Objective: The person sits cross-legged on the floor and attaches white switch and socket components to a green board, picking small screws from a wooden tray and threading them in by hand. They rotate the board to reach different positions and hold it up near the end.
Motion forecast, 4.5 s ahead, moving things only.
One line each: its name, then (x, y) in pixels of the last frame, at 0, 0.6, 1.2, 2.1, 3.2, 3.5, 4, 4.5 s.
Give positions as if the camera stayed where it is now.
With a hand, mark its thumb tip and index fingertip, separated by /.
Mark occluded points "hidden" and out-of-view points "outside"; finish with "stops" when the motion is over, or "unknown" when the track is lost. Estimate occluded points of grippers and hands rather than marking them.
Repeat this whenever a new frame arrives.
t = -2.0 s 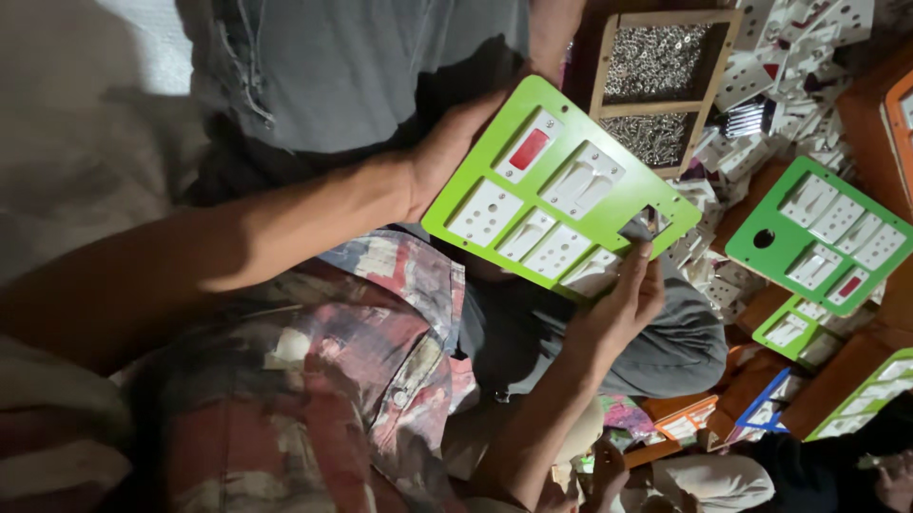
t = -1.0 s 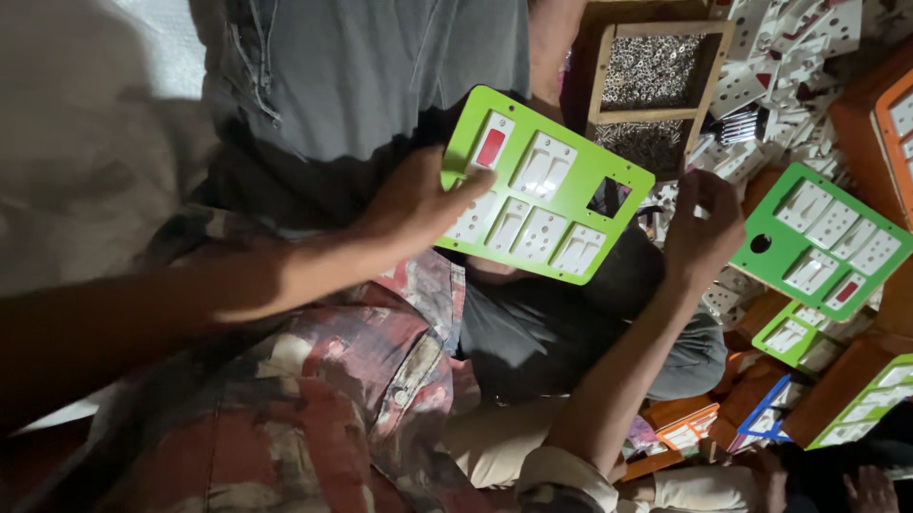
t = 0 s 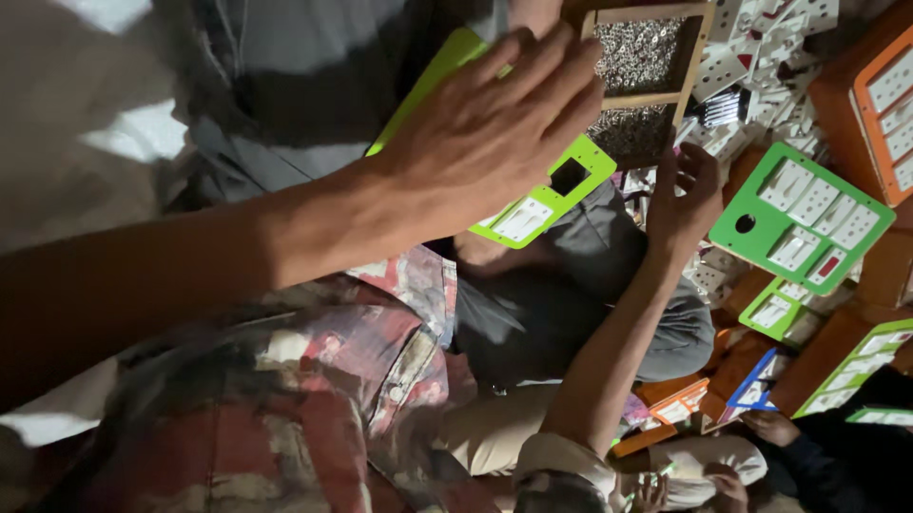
white rectangular switch: hidden hidden hidden (722, 88) (675, 148) (619, 187) (597, 191) (541, 220)
left hand: (532, 126)/(566, 64) (508, 180)/(544, 92) (510, 177)/(542, 90) (514, 177)/(548, 97) (505, 171)/(541, 83) stops
right hand: (669, 153)/(687, 145) (688, 140)/(700, 136) (728, 137)/(740, 128) (703, 86)/(726, 61) (673, 162)/(687, 167) (624, 209)/(615, 219) (604, 207)/(597, 217) (603, 183)/(620, 189)

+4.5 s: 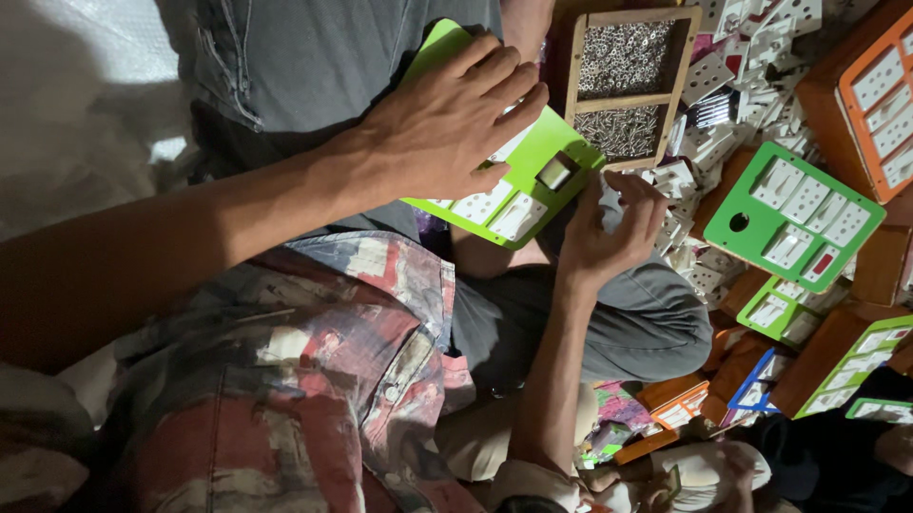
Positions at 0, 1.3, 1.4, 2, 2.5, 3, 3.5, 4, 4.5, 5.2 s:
white rectangular switch: (556, 172) (556, 172) (556, 172) hidden hidden (596, 228) (572, 177) (559, 171) (555, 165) (553, 167)
left hand: (506, 167)/(538, 77) (507, 165)/(536, 75) (502, 167)/(531, 78) (505, 163)/(535, 75) (504, 166)/(533, 79) (505, 166)/(533, 76) (503, 166)/(534, 78) (505, 165)/(533, 77) (505, 167)/(534, 81) (527, 176)/(560, 136)
right hand: (598, 176)/(615, 180) (597, 182)/(591, 183) (585, 178)/(585, 178) (539, 234)/(574, 202) (533, 243)/(552, 229) (607, 252)/(615, 234) (583, 205)/(589, 194) (558, 201)/(564, 189) (543, 187)/(554, 180) (536, 190)/(549, 186)

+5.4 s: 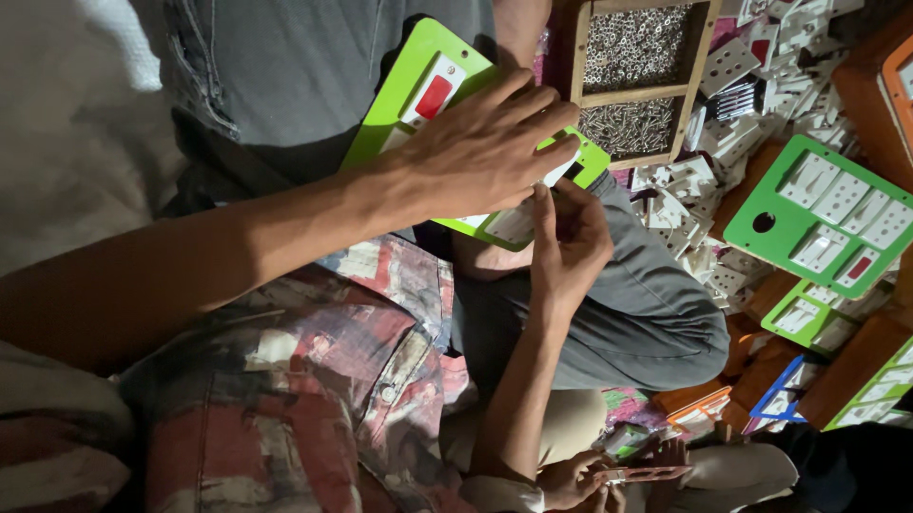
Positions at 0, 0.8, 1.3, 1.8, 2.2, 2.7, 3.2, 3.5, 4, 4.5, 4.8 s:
white rectangular switch: (559, 165) (554, 167) (553, 167) (553, 167) (553, 167) (550, 168) (548, 170) stops
small metal screw: hidden hidden hidden (623, 155) (612, 157) (630, 151) (578, 161) (566, 166) (573, 131) hidden hidden
left hand: (525, 186)/(567, 133) (515, 191)/(566, 131) (523, 186)/(567, 132) (521, 191)/(568, 132) (522, 189)/(570, 134) (522, 188)/(568, 130) (516, 183)/(566, 131) (515, 182)/(567, 129) (519, 184)/(566, 128) (526, 201)/(565, 116) (464, 237)/(564, 141)
right hand: (543, 191)/(556, 184) (628, 127)/(647, 114) (643, 122)/(652, 124) (635, 151)/(644, 151) (625, 154)/(633, 150) (646, 157)/(640, 147) (598, 169)/(605, 164) (584, 164)/(585, 159) (570, 159)/(602, 145) (585, 159)/(608, 149) (573, 152)/(598, 138)

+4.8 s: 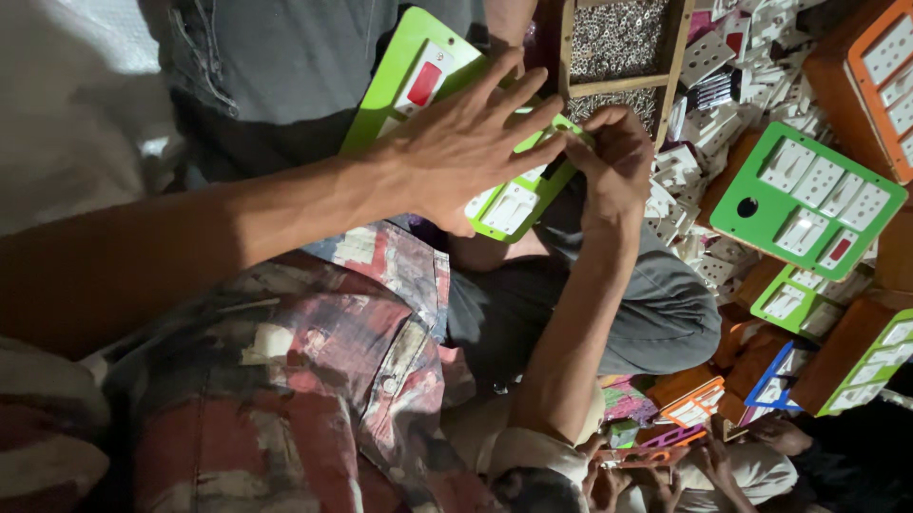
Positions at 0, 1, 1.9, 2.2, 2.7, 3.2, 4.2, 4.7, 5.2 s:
lime green switchboard panel: (466, 125) (467, 130) (542, 174) (519, 88) (501, 95) (489, 79) stops
white rectangular switch: (539, 162) (545, 166) (627, 147) (609, 122) (577, 76) (564, 65) stops
left hand: (461, 230)/(558, 129) (450, 231)/(556, 135) (553, 284)/(617, 106) (562, 33)/(625, 61) (506, 22)/(584, 78) outside/(596, 55) outside/(576, 55) outside/(568, 51) outside/(575, 43)
right hand: (566, 141)/(591, 127) (653, 122)/(648, 113) (733, 239)/(732, 225) (641, 126)/(649, 105) (616, 66)/(623, 84) (652, 69)/(647, 71) (573, 104)/(576, 90) stops

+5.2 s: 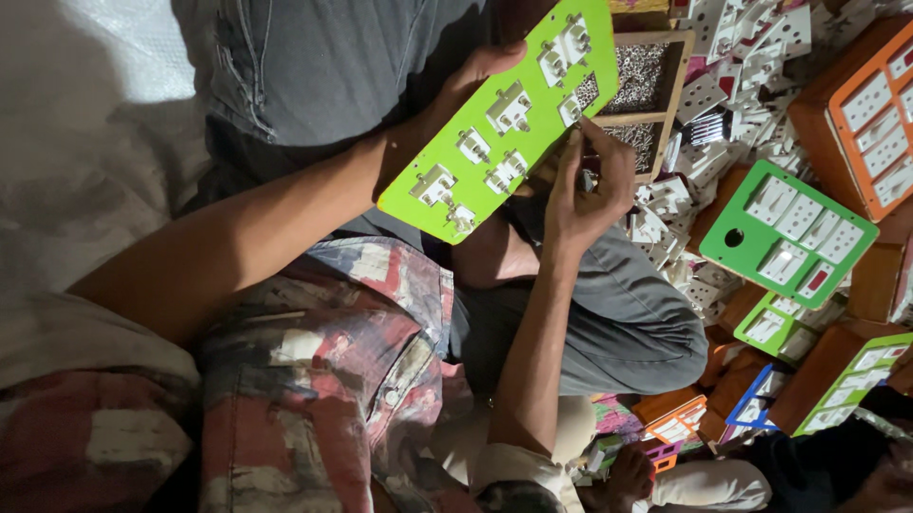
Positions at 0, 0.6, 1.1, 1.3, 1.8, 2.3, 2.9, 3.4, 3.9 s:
left hand: (525, 31)/(582, 85) (517, 44)/(570, 97) (533, 30)/(574, 83) (517, 50)/(569, 109) (504, 55)/(563, 110) (511, 52)/(571, 103) (516, 51)/(583, 99) (522, 46)/(590, 90) (531, 47)/(581, 86)
right hand: (579, 138)/(584, 126) (576, 132)/(586, 138) (580, 138)/(583, 132) (581, 137)/(587, 141) (584, 140)/(591, 132) (583, 141)/(588, 145) stops

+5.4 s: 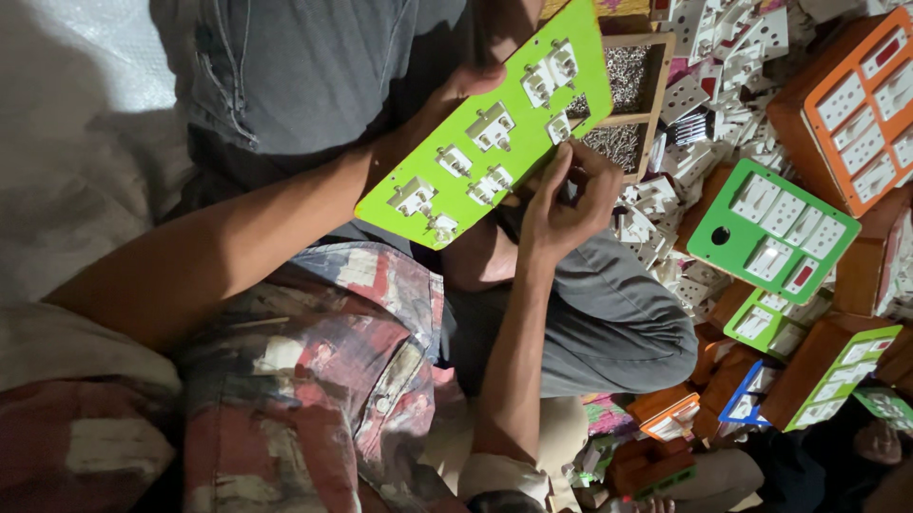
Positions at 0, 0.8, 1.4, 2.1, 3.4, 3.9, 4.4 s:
lime green switchboard panel: (488, 131) (506, 200) (505, 217) (488, 211) (477, 178) (477, 184) (473, 176)
white rectangular switch: (559, 128) (551, 177) (553, 195) (544, 185) (542, 162) stops
left hand: (515, 69)/(559, 99) (520, 198)/(555, 172) (521, 217)/(555, 191) (512, 200)/(552, 187) (488, 142)/(523, 176) (485, 135)/(521, 168) (481, 132)/(520, 165)
right hand: (564, 151)/(569, 151) (551, 188)/(564, 179) (559, 193)/(557, 189) (568, 183)/(545, 186) (549, 182)/(556, 169) stops

